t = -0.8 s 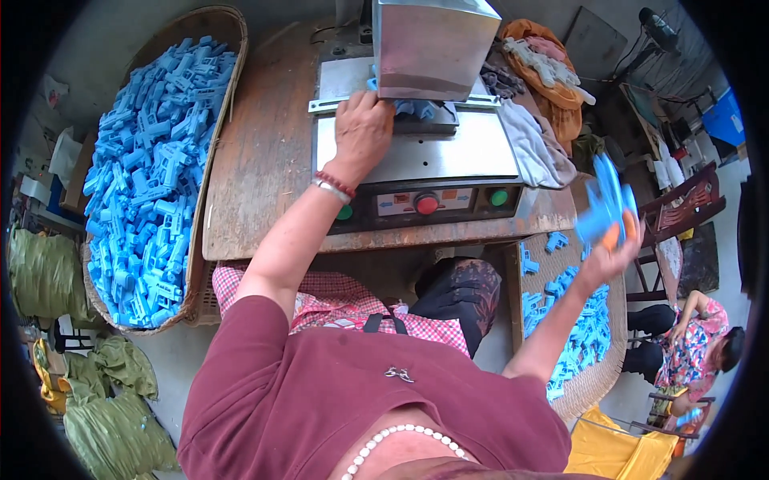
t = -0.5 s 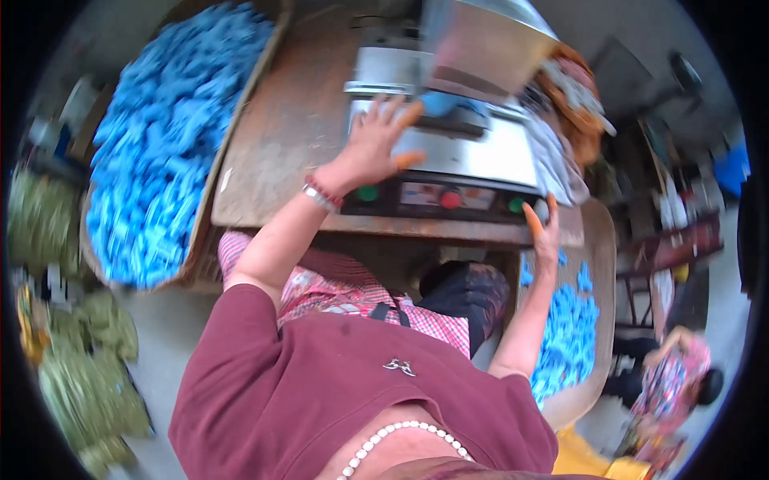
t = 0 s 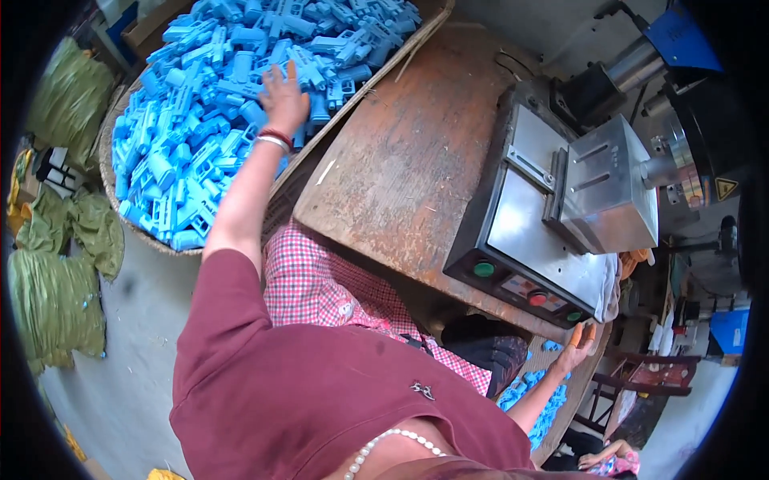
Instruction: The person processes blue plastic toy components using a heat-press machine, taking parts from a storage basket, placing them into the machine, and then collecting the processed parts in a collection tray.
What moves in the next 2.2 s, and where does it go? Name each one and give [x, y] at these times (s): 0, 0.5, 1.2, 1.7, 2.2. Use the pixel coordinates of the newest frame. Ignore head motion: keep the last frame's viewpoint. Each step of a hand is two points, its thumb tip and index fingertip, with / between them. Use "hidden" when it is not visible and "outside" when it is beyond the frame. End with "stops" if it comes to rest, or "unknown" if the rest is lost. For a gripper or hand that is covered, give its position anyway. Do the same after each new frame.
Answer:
blue plastic toy gun: [297, 70] [522, 212] [576, 210] [565, 197] hidden
left hand: [296, 93]/[287, 64] [480, 230]/[499, 199] [558, 200]/[562, 187] [491, 253]/[513, 217] [300, 72]/[309, 58]
right hand: [579, 324]/[591, 321] [584, 236]/[585, 224] [637, 362]/[650, 360] [567, 298]/[585, 292] [590, 314]/[599, 310]

